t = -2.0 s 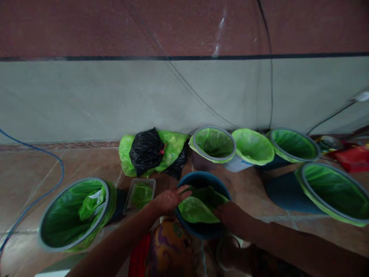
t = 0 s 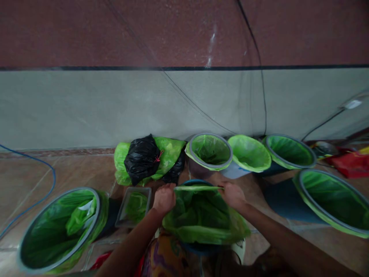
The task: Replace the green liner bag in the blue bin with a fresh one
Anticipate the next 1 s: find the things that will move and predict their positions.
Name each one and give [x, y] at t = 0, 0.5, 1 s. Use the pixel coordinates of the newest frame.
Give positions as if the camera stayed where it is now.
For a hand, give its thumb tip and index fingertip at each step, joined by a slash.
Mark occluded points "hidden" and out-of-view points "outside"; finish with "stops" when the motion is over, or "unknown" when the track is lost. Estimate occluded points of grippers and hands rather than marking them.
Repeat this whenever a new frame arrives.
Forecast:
left hand: [173, 192]/[175, 187] [181, 182]/[184, 183] [180, 181]/[182, 184]

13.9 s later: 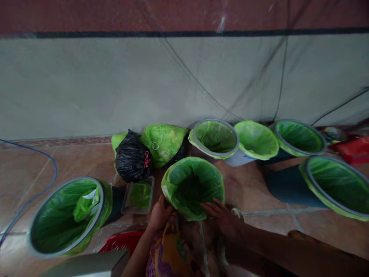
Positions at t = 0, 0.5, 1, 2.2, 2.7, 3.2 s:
green liner bag: [193, 188] [195, 189] [195, 188] [194, 188] [198, 192] [202, 191]
blue plastic bin: [194, 192] [195, 191] [194, 191] [194, 191] [197, 195] [202, 194]
gray plastic rim ring: [216, 137] [214, 136] [213, 135] [194, 188] [198, 191] [201, 190]
left hand: [172, 206]/[169, 196] [171, 186]/[166, 176] [161, 184]/[158, 177] [168, 187]/[169, 184] [170, 180]/[169, 175] [175, 186]/[177, 187]

